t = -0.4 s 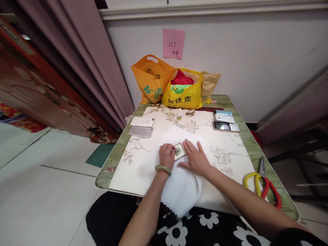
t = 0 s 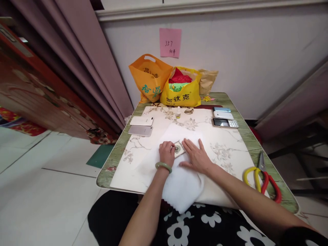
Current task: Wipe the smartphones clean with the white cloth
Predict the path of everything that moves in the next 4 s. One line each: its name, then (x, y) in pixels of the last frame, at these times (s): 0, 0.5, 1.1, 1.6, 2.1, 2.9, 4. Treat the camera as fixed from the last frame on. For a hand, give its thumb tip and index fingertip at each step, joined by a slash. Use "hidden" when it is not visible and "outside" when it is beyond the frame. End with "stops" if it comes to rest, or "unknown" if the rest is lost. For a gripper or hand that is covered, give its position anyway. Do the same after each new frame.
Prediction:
white and gold smartphone: (177, 149) (178, 149) (177, 149) (183, 147) (179, 143) (175, 141) (177, 147)
left hand: (174, 147)/(176, 149) (174, 148)/(175, 149) (174, 148)/(175, 149) (180, 145)/(179, 149) (177, 143)/(175, 145) (178, 160)/(176, 147) (181, 162)/(173, 141)
right hand: (180, 163)/(182, 143) (180, 167)/(183, 145) (180, 170)/(180, 150) (196, 148)/(194, 141) (202, 145)/(197, 141) (173, 170)/(170, 153) (177, 150)/(178, 137)

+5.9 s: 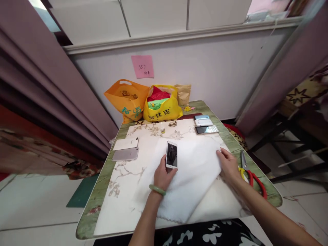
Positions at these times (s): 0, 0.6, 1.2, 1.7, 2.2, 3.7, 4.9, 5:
white and gold smartphone: (172, 155) (169, 157) (170, 150) (169, 160) (169, 167) hidden (169, 153) (169, 154)
white cloth: (186, 180) (179, 191) (177, 195) (175, 188) (176, 193) (175, 197) stops
right hand: (216, 152)/(218, 149) (187, 148)/(183, 149) (165, 170)/(167, 154) (164, 150)/(169, 138) (164, 154)/(169, 142) (165, 159)/(167, 145) (166, 168)/(167, 152) (168, 180)/(167, 160)

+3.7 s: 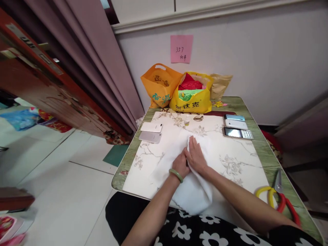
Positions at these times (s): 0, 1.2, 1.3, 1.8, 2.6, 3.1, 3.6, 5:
white cloth: (189, 186) (192, 185) (192, 186) (198, 166) (198, 173) stops
small spray bottle: (187, 122) (187, 122) (187, 122) (187, 122) (187, 122) (187, 122) (184, 123) (196, 150)
right hand: (185, 150)/(190, 138) (186, 159)/(190, 144) (185, 169)/(188, 152) (214, 136)/(212, 135) (191, 153)/(187, 146) (225, 140)/(227, 135) (183, 120)/(187, 116) (196, 154)/(193, 143)

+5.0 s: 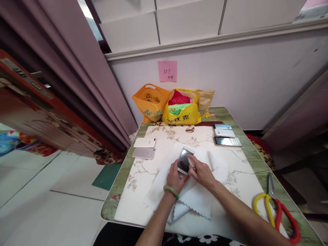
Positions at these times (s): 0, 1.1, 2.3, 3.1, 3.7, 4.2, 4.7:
white cloth: (193, 191) (193, 191) (193, 191) (193, 191) (193, 191) (202, 193) (202, 199)
small spray bottle: (191, 163) (197, 156) (192, 158) (185, 135) stops
right hand: (192, 167)/(187, 156) (196, 159)/(193, 150) (192, 162)/(190, 150) (185, 137)/(188, 128) (218, 166)/(220, 163) (228, 171)/(237, 184) (235, 165)/(236, 163)

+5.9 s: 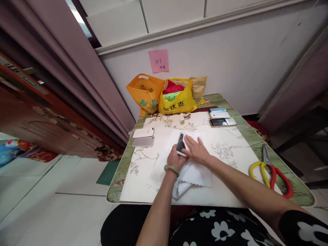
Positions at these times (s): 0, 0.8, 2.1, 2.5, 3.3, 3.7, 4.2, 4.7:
right hand: (183, 152)/(182, 140) (183, 149)/(183, 137) (184, 154)/(183, 142) (184, 158)/(181, 146) (178, 146)/(180, 135) (185, 153)/(185, 140) (178, 162)/(176, 146) (184, 149)/(185, 136)

